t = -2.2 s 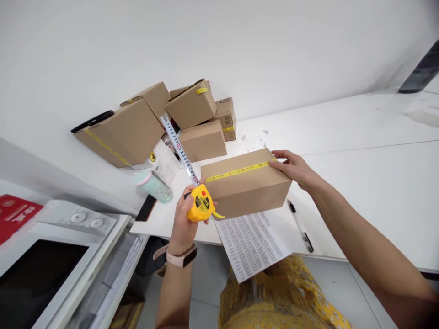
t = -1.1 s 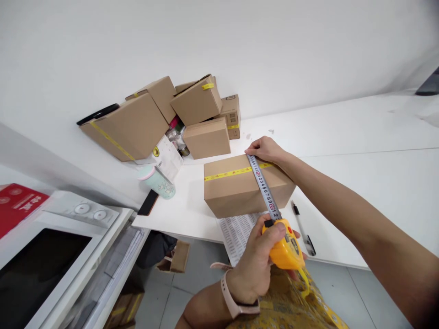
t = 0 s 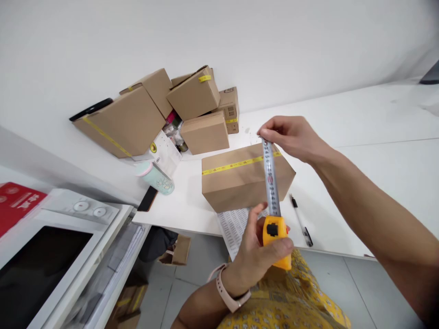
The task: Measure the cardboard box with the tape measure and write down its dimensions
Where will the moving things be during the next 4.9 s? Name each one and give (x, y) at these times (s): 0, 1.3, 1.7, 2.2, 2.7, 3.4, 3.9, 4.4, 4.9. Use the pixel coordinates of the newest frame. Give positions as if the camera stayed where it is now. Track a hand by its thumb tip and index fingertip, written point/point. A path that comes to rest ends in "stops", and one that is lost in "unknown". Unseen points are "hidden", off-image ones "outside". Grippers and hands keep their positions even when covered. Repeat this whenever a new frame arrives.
yellow tape measure: (276, 239) (234, 196) (229, 200) stops
black and clear pen: (301, 220) (316, 222) (296, 221) (292, 207) (293, 214) stops
left hand: (295, 243)/(271, 209) (237, 207)/(240, 194) (284, 271)/(271, 226) (261, 247)/(267, 228) (260, 245)/(268, 228) stops
right hand: (258, 136)/(261, 141) (301, 214)/(301, 219) (270, 212)/(268, 213) (266, 212)/(272, 217) (264, 214)/(273, 220) stops

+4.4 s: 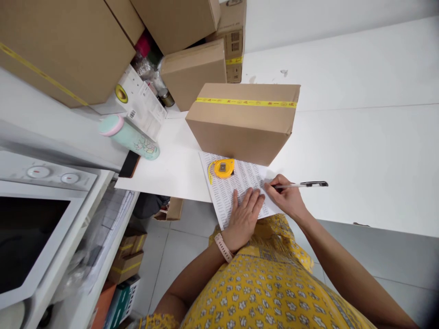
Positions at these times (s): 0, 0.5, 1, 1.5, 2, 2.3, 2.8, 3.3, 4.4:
left hand: (252, 212)/(263, 196) (251, 212)/(263, 196) (252, 211)/(263, 196) (255, 212)/(263, 196) (254, 211)/(263, 196) (254, 212)/(263, 196) (252, 212)/(263, 196) (251, 212)/(263, 197) (232, 178)/(226, 161)
right hand: (263, 184)/(272, 190) (264, 184)/(273, 191) (265, 183)/(275, 188) (264, 184)/(273, 189) (265, 183)/(273, 189) (265, 184)/(274, 189) (265, 183)/(274, 189) (265, 183)/(275, 189) (298, 170)/(288, 156)

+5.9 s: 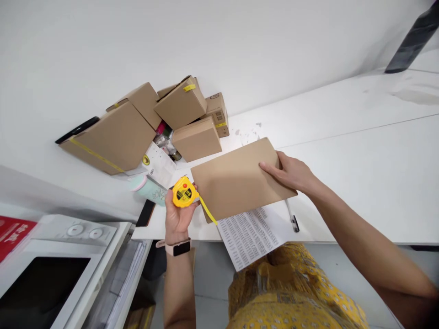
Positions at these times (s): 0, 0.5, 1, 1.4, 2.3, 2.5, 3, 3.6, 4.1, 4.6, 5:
yellow tape measure: (183, 193) (226, 190) (230, 196) (185, 182) (185, 181) (183, 184) (185, 184) (186, 183) (254, 232) (275, 219) (282, 230)
left hand: (170, 187)/(183, 181) (232, 195)/(228, 183) (239, 200)/(234, 189) (188, 172)/(187, 176) (186, 172)/(187, 175) (182, 173)/(185, 178) (184, 174)/(187, 179) (188, 178)/(189, 176) (253, 221)/(252, 216) (273, 199)/(270, 202) (277, 210)/(266, 198)
right hand: (260, 163)/(269, 157) (245, 168)/(238, 178) (244, 185)/(252, 185) (261, 142)/(263, 146) (250, 151)/(255, 150) (251, 151)/(256, 150) (251, 151)/(256, 150) (253, 151)/(261, 153) (229, 139)/(236, 141) (228, 148)/(232, 149) (228, 149)/(232, 150)

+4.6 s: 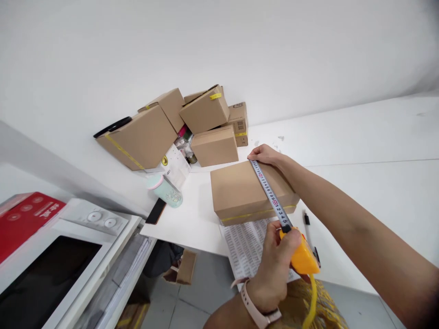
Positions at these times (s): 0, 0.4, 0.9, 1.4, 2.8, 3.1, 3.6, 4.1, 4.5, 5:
yellow tape measure: (300, 253) (308, 268) (307, 268) (228, 247) (254, 218) (258, 222) (263, 228) (264, 228) (268, 241) (243, 233)
left hand: (300, 229)/(293, 229) (304, 244)/(288, 224) (305, 246)/(289, 227) (226, 242)/(218, 225) (251, 196)/(259, 208) (256, 202)/(265, 211) (259, 209)/(262, 211) (259, 209)/(260, 210) (281, 245)/(259, 209) (251, 239)/(241, 212)
right hand: (248, 159)/(252, 161) (248, 161)/(252, 162) (248, 164)/(252, 163) (312, 142)/(306, 149) (256, 143)/(252, 142) (254, 146)/(252, 152) (254, 148)/(251, 150) (253, 149)/(251, 152) (272, 141)/(272, 134) (298, 219)/(298, 217)

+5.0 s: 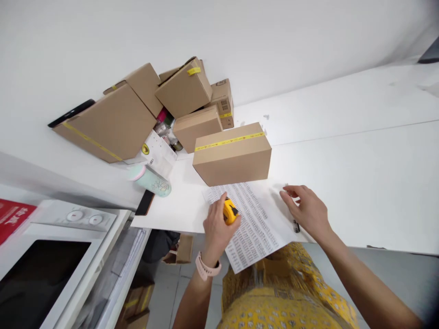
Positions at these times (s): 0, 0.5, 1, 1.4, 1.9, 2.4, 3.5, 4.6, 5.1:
yellow tape measure: (230, 212) (219, 207) (238, 195) (247, 184) (247, 183) (243, 183) stops
black and clear pen: (295, 222) (295, 212) (312, 209) (327, 216) (326, 219) (331, 219) (333, 220) (326, 217) (324, 217)
printed paper sheet: (250, 224) (250, 224) (261, 212) (265, 199) stops
left hand: (239, 216)/(228, 193) (225, 209)/(218, 193) (241, 199)/(244, 185) (250, 189)/(251, 176) (251, 188)/(251, 175) (294, 243)/(293, 224) stops
right hand: (281, 193)/(281, 191) (296, 202)/(289, 197) (312, 203)/(311, 199) (313, 196)/(297, 194) (290, 207)/(296, 208) (294, 208)/(302, 217) (294, 207)/(300, 215) (290, 208)/(299, 217) (289, 208)/(298, 218)

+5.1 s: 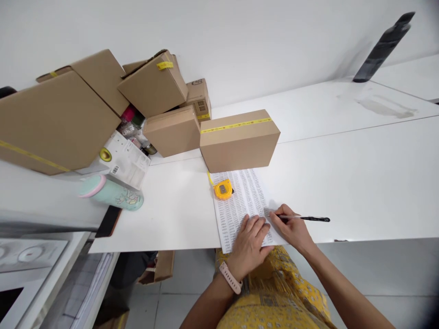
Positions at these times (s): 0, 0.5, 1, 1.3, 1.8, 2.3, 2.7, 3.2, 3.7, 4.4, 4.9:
black and clear pen: (299, 218) (301, 217) (299, 216) (300, 216) (299, 216) (303, 218) (302, 218) (303, 218) (303, 218) (302, 217) (291, 222)
right hand: (268, 213)/(276, 221) (270, 212)/(278, 220) (269, 213)/(277, 220) (270, 212)/(278, 220) (270, 212)/(278, 221) (271, 211)/(280, 219) (270, 211)/(280, 220) (271, 211)/(281, 220) (271, 211)/(281, 219) (272, 211)/(281, 219) (284, 205)/(278, 200)

